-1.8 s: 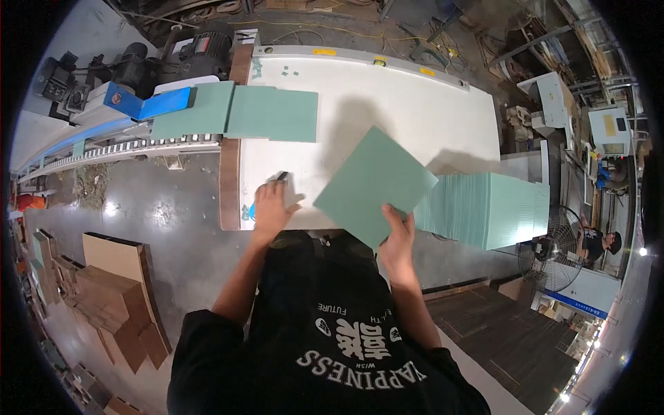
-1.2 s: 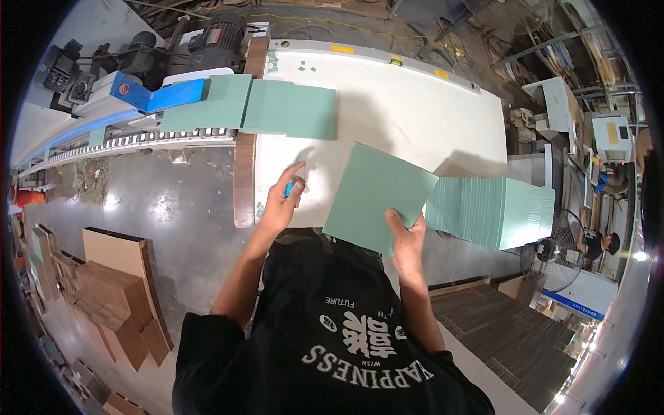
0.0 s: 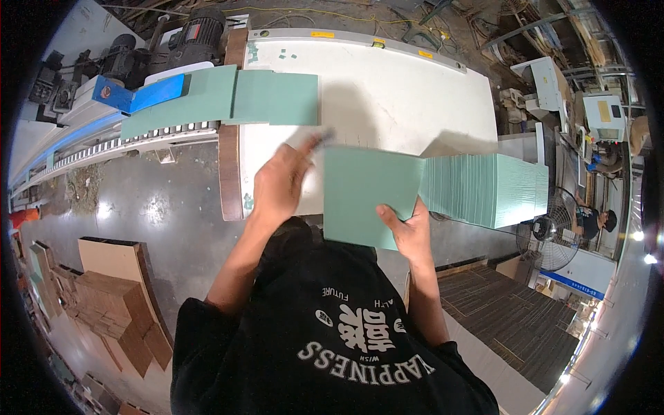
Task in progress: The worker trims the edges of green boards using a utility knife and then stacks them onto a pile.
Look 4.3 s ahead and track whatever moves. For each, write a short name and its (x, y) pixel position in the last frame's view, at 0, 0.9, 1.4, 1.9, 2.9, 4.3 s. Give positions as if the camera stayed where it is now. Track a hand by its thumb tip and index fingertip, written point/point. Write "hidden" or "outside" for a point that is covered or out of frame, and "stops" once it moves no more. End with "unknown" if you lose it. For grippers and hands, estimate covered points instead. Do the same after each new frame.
blue utility knife: (312, 145) (317, 149) (346, 187) (341, 150) (284, 145) (265, 170)
square green board: (371, 196) (370, 218) (393, 203) (389, 210) (369, 216) (399, 182)
left hand: (309, 165)/(314, 137) (311, 170)/(317, 140) (342, 198)/(348, 170) (341, 162)/(345, 138) (286, 146)/(282, 148) (375, 187)/(370, 178)
right hand: (383, 207)/(387, 196) (382, 227)/(385, 213) (401, 213)/(405, 200) (398, 218)/(402, 203) (381, 227)/(383, 205) (390, 229)/(401, 218)

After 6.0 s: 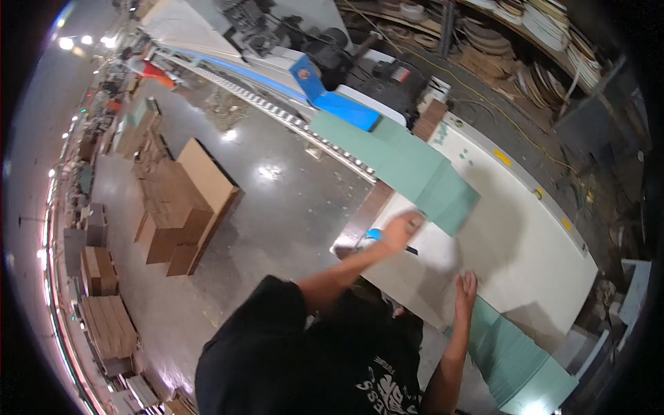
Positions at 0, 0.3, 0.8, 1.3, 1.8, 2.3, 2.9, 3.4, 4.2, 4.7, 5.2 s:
thick bunch of green boards: (415, 171) (415, 171) (409, 170) (430, 186) (427, 182) (428, 189) (432, 199) (435, 206) (441, 215) (449, 216) (447, 220)
left hand: (419, 229)/(421, 220) (345, 148)/(338, 139) (355, 145)/(333, 126) (392, 165)/(382, 155) (410, 176)/(385, 163) (407, 181)/(384, 163) (413, 176)/(404, 179) (416, 203)/(408, 195) (422, 209)/(414, 201) (443, 225)/(422, 212) (438, 224)/(419, 213)
right hand: (457, 277)/(469, 270) (465, 226)/(473, 231) (459, 207)/(463, 216) (464, 211)/(470, 225) (439, 194)/(467, 197) (451, 194)/(464, 204) (455, 209)/(471, 220) (444, 212)/(473, 214) (475, 214)/(474, 221) (461, 217)/(473, 223) (459, 223)/(461, 226)

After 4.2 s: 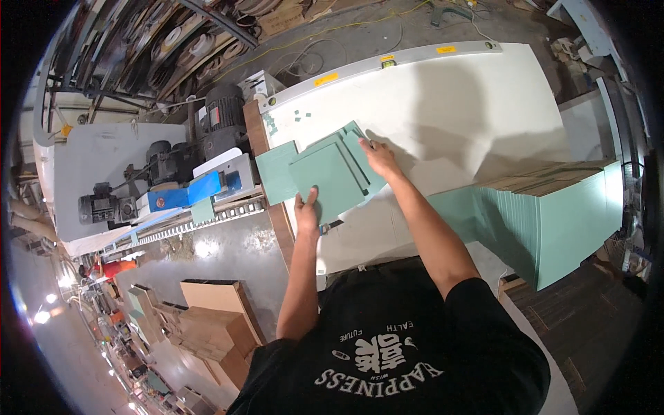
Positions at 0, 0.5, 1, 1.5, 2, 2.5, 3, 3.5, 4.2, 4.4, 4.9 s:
thick bunch of green boards: (336, 173) (345, 164) (345, 169) (352, 191) (376, 220) (373, 223) (387, 229) (437, 220) (459, 222) (458, 222) (464, 226)
left hand: (313, 189)/(308, 186) (345, 178)/(328, 182) (338, 184)/(325, 186) (347, 218)/(334, 189) (335, 222)/(345, 201) (344, 204)/(366, 219) (348, 210)/(364, 209) (413, 217)/(412, 204) (437, 206)/(425, 185) (433, 199)/(420, 197) (446, 231)/(439, 234)
right hand: (358, 142)/(373, 141) (349, 158)/(373, 144) (348, 167)/(364, 159) (373, 216)/(380, 175) (386, 236)/(401, 192) (391, 236)/(399, 200) (408, 239)/(404, 225) (454, 260)/(458, 256) (457, 238)/(449, 232) (463, 239)/(454, 233) (462, 236)/(453, 229)

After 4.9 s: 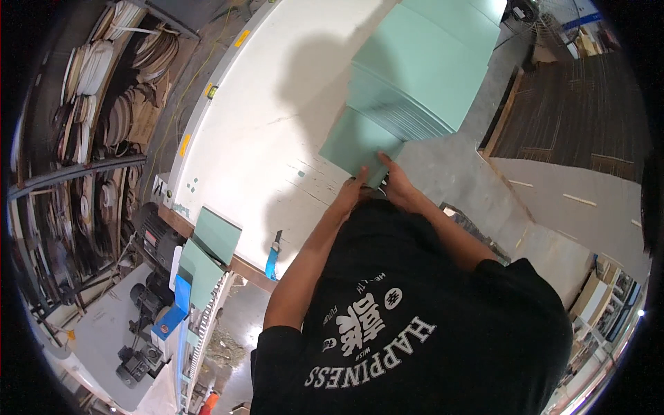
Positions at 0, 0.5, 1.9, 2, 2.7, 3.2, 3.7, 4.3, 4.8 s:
left hand: (359, 163)/(364, 169) (342, 142)/(325, 135) (349, 114)/(330, 114) (340, 112)/(323, 113) (350, 121)/(342, 120) (355, 123)/(341, 121) (331, 117)/(314, 116) (249, 264)/(244, 271) (210, 285)/(203, 299)
right hand: (378, 153)/(371, 154) (375, 153)/(370, 151) (370, 150)/(377, 135) (369, 151)/(376, 135) (366, 146)/(374, 131) (363, 141)/(371, 126) (376, 137)/(386, 123) (378, 161)/(382, 151) (288, 190)/(284, 181)

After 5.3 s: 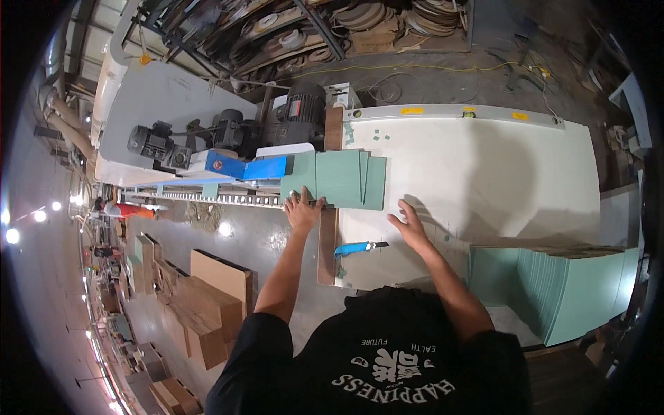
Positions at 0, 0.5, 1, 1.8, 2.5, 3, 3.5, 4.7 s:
thin bunch of green boards: (335, 178) (334, 179) (351, 180) (370, 181) (411, 232) (415, 229) (403, 249) (490, 277)
left hand: (322, 198)/(302, 187) (315, 191)/(294, 185) (328, 193)/(305, 186) (359, 197)/(351, 193) (397, 241)/(395, 212) (395, 238)/(389, 208) (374, 214)/(400, 233) (476, 275)/(467, 263)

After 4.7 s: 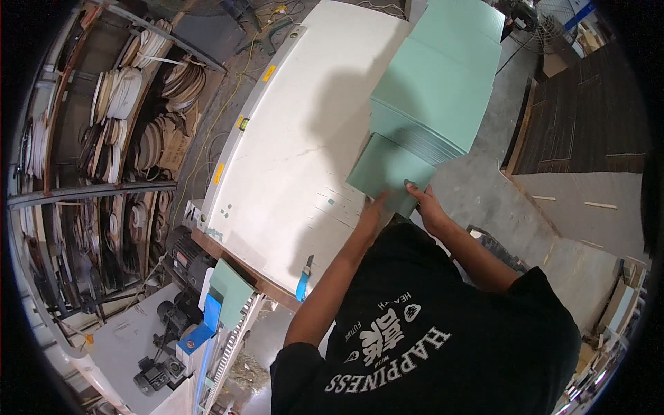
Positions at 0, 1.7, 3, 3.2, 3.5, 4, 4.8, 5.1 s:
square green board: hidden hidden hidden (225, 297) (225, 297) (225, 297) (235, 268) (244, 255)
left hand: (381, 189)/(372, 188) (383, 185)/(381, 188) (298, 287)/(302, 283) (300, 280)/(304, 275) (295, 276)/(297, 270) (261, 281)/(249, 288) (273, 273)/(251, 271) (262, 258)/(241, 257)
right hand: (408, 184)/(412, 177) (417, 173)/(415, 172) (323, 223)/(343, 217) (324, 209)/(344, 206) (322, 217)/(345, 214) (335, 245)/(335, 215) (344, 262)/(337, 228) (349, 262)/(340, 229)

